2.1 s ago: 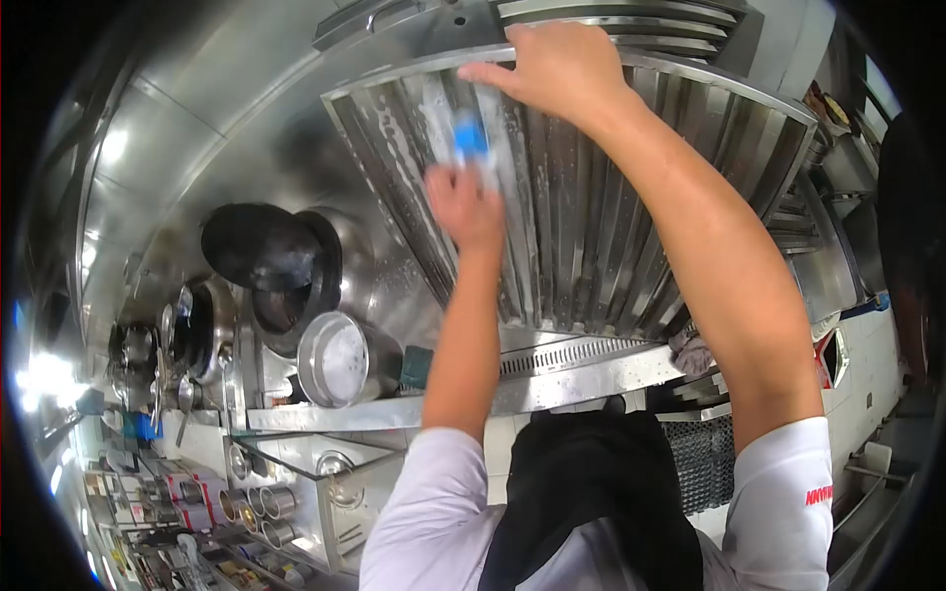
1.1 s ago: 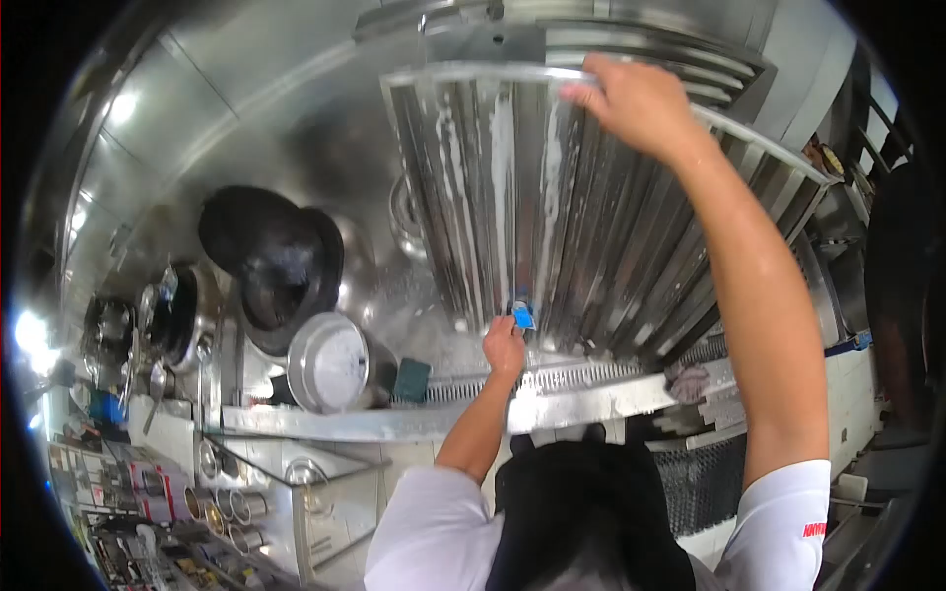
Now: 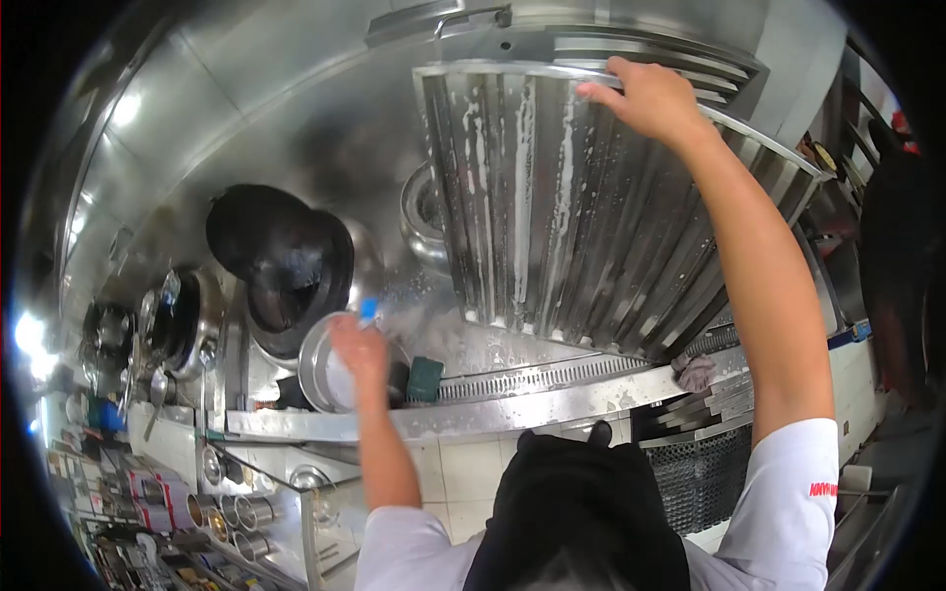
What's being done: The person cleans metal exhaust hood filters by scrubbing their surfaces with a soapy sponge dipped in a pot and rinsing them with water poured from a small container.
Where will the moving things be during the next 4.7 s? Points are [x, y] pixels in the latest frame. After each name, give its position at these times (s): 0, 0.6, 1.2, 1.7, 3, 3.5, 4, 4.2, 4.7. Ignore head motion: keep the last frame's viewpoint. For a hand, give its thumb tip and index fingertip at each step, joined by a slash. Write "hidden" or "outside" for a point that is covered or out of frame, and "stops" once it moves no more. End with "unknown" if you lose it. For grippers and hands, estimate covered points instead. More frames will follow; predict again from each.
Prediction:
steel baffle hood filter: [603, 216] [633, 219] [676, 225] [670, 215] hidden [644, 203] [690, 212] [688, 213] [669, 193]
blue-tipped scrub sponge: [367, 315] [401, 237] [615, 103] [562, 318] hidden [483, 198] [655, 141] [654, 121] [621, 222]
left hand: [372, 325]/[359, 312] [411, 253]/[397, 223] [612, 129]/[621, 116] [559, 321]/[559, 316] unknown
right hand: [579, 87]/[614, 73] [681, 79]/[696, 111] [694, 88]/[703, 110] [694, 87]/[704, 115] unknown

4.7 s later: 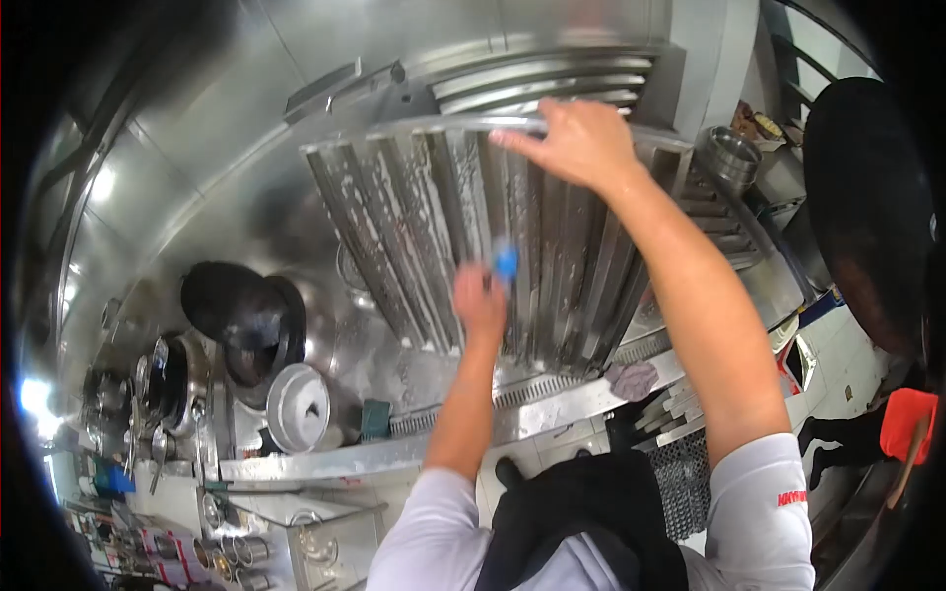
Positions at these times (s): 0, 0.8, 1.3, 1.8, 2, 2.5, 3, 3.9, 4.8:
steel baffle hood filter: [506, 239] [488, 236] [480, 244] [447, 244] [449, 243] [402, 265] [417, 268] [449, 260] [385, 260]
blue-tipped scrub sponge: [504, 264] [512, 349] [509, 241] [460, 338] [308, 372] [283, 355] [446, 207] [443, 229] [283, 372]
left hand: [493, 272]/[488, 266] [511, 352]/[507, 346] [508, 255]/[499, 247] [458, 351]/[451, 345] [311, 381]/[300, 367] [292, 367]/[277, 353] [450, 216]/[446, 209] [446, 246]/[437, 235] [290, 377]/[279, 367]
right hand: [497, 139]/[559, 120] [497, 130]/[556, 123] [511, 134]/[556, 110] [517, 162]/[549, 110] [516, 167]/[544, 109] [427, 150]/[461, 132] [434, 177]/[470, 143] [425, 153]/[455, 160] [431, 171]/[488, 134]

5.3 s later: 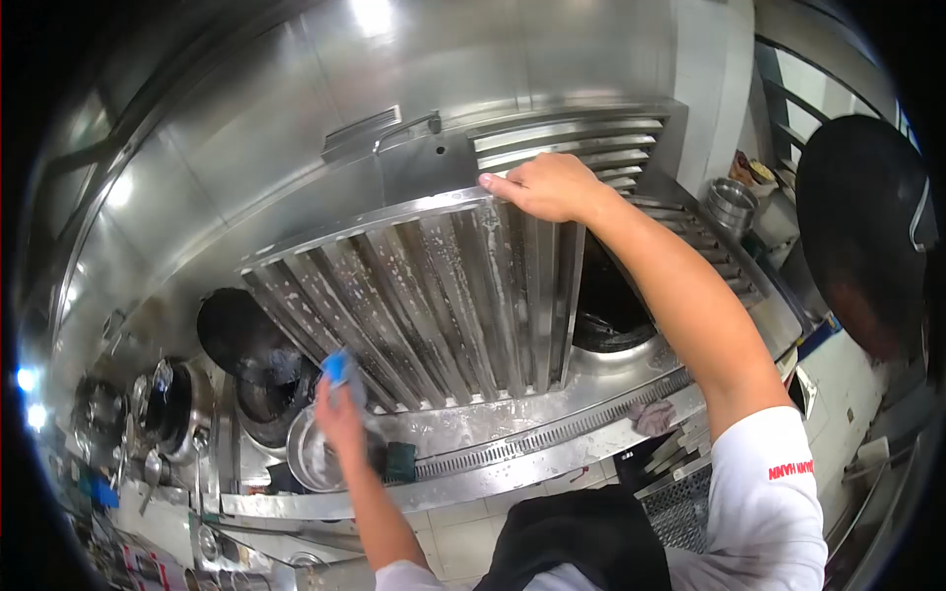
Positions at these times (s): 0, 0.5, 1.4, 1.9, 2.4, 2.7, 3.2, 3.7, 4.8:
steel baffle hood filter: [436, 303] [425, 302] [412, 297] [414, 297] [410, 303] [411, 301] [419, 293] [435, 291] [440, 304]
blue-tipped scrub sponge: [338, 371] [508, 344] [534, 387] [541, 382] [537, 230] [544, 206] [543, 349] [543, 372] [537, 217]
left hand: [342, 387]/[329, 366] [512, 376]/[519, 358] [520, 402]/[523, 397] [528, 395]/[528, 390] [510, 229]/[512, 221] [533, 250]/[535, 242] [529, 357]/[550, 346] [527, 377]/[548, 362] [575, 236]/[554, 205]
right hand: [484, 183]/[515, 194] [499, 172]/[510, 184] [495, 172]/[506, 175] [493, 173]/[505, 171] [497, 179]/[501, 182] [499, 190]/[498, 186] [495, 182]/[506, 184] [492, 178]/[501, 177] [488, 184]/[481, 177]

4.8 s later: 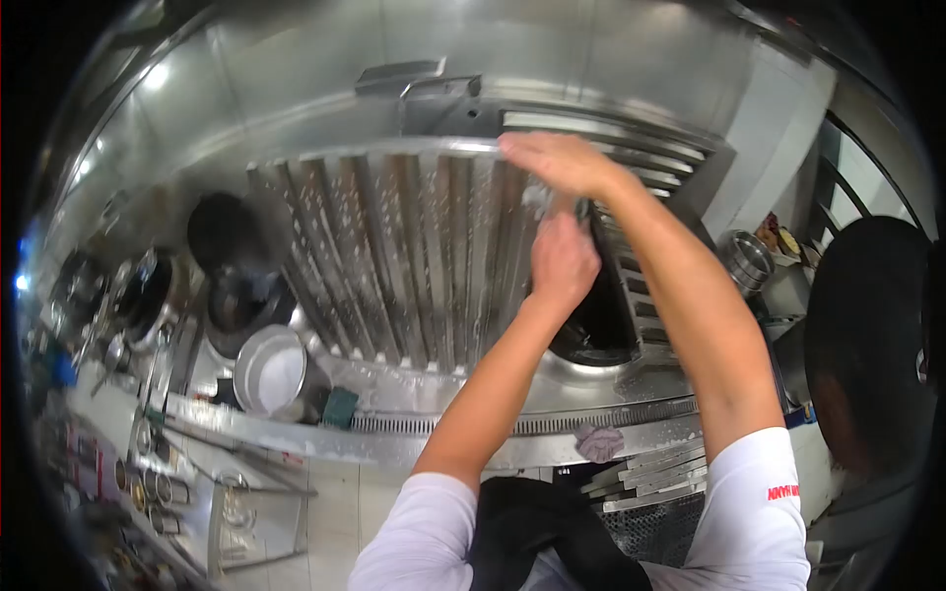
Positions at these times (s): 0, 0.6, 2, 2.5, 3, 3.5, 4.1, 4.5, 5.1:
steel baffle hood filter: [421, 254] [407, 259] [397, 268] [517, 276] [491, 244] [504, 255] [578, 317] [572, 318] [545, 295]
blue-tipped scrub sponge: [550, 204] [536, 322] [286, 371] stops
small steel cup: hidden hidden hidden [378, 245] [404, 260] [383, 246] [440, 204] [720, 271] [354, 130]
left hand: [581, 229]/[568, 191] [531, 344]/[523, 325] [285, 291]/[287, 274] [384, 251]/[381, 229] [411, 272]/[409, 275] [379, 220]/[379, 222] [458, 131]/[433, 147] [736, 183]/[717, 198] [320, 121]/[339, 117]
right hand: [506, 147]/[503, 142] [495, 156]/[504, 133] [559, 237]/[609, 200] [610, 202]/[641, 186] [566, 202]/[614, 197] [556, 194]/[611, 202] [687, 239]/[711, 237] [729, 250]/[732, 237] [733, 247]/[739, 240]

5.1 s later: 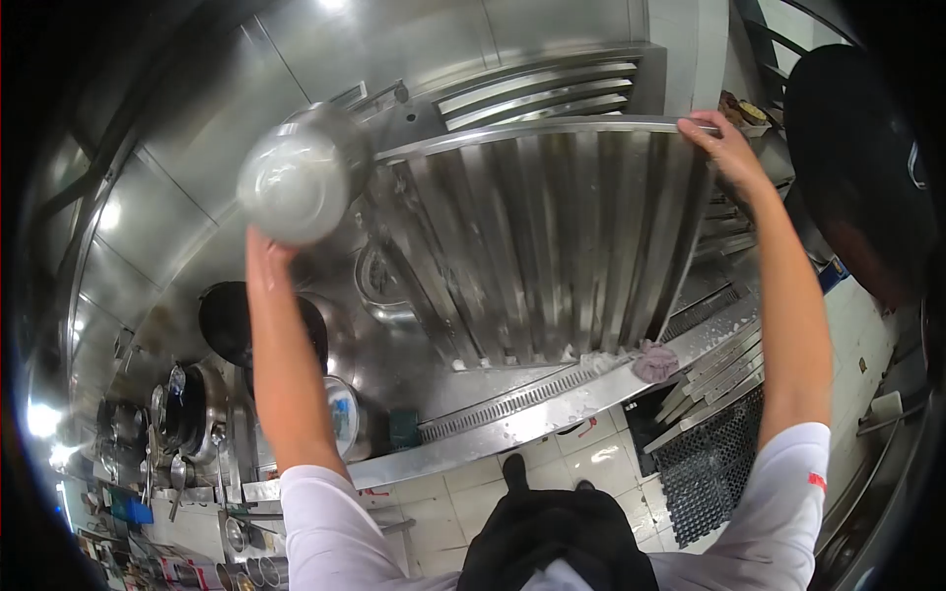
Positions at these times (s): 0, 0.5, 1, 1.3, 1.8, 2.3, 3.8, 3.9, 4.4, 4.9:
steel baffle hood filter: [535, 244] [465, 226] [457, 219] [465, 234] [542, 231] [567, 238] [521, 249] [498, 235] [387, 339] [347, 516]
small steel cup: [303, 177] [398, 260] [413, 257] [373, 253] [269, 211] [527, 102] hidden hidden hidden hidden
left hand: [269, 183]/[285, 172] [390, 251]/[389, 249] [411, 257]/[410, 259] [334, 239]/[336, 240] [246, 156]/[240, 175] [592, 16]/[569, 32] [346, 272]/[356, 266] [318, 302]/[328, 293] [507, 349]/[420, 297] [427, 500]/[331, 468]
right hand: [683, 121]/[690, 115] [450, 147]/[507, 141] [450, 149]/[507, 139] [439, 150]/[494, 139] [337, 190]/[346, 177] [610, 129]/[625, 128] [706, 104]/[695, 123] [669, 75]/[663, 94] [414, 108]/[471, 77] [215, 523]/[261, 437]

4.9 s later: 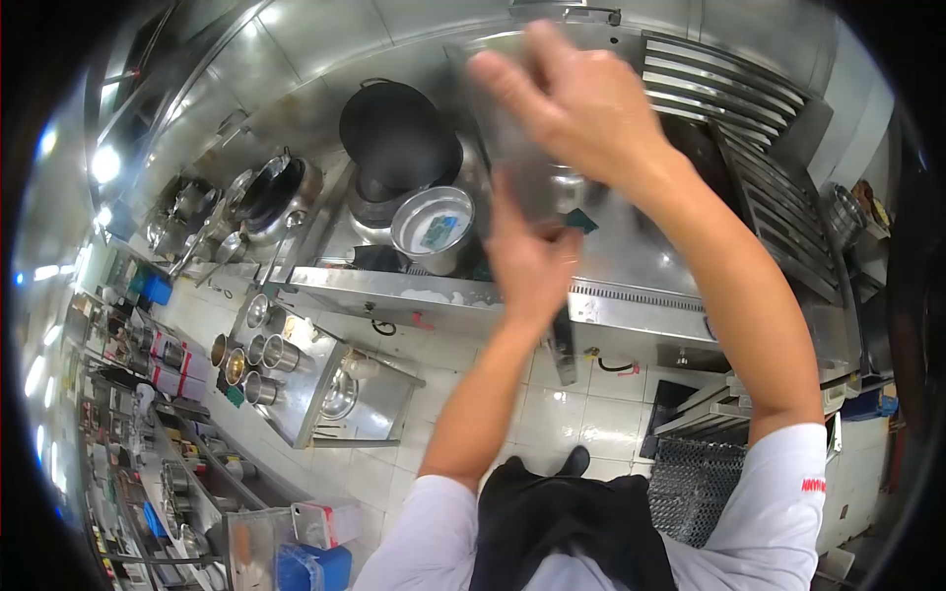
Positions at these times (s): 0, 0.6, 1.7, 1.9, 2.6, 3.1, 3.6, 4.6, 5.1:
steel baffle hood filter: [525, 185] [500, 196] [714, 186] [704, 179] [679, 138] [678, 129] [674, 145] [690, 142] [687, 144]
green scouring pad: [483, 266] [483, 266] [483, 266] [483, 266] [529, 279] [453, 200] [431, 193] [615, 167] [630, 90]
left hand: [574, 230]/[508, 170] [361, 226]/[345, 212] [450, 233]/[438, 223] [462, 209]/[452, 200] [527, 290]/[522, 268] [452, 199]/[448, 177] [428, 192]/[441, 183] [605, 187]/[631, 182] [643, 116]/[642, 83]
right hand: [477, 71]/[538, 72] [505, 107]/[554, 66] [789, 142]/[780, 117] [758, 112]/[771, 102] [692, 73]/[731, 85] [671, 63]/[714, 78] [691, 48]/[709, 80] [697, 57]/[707, 75] [696, 60]/[705, 77]

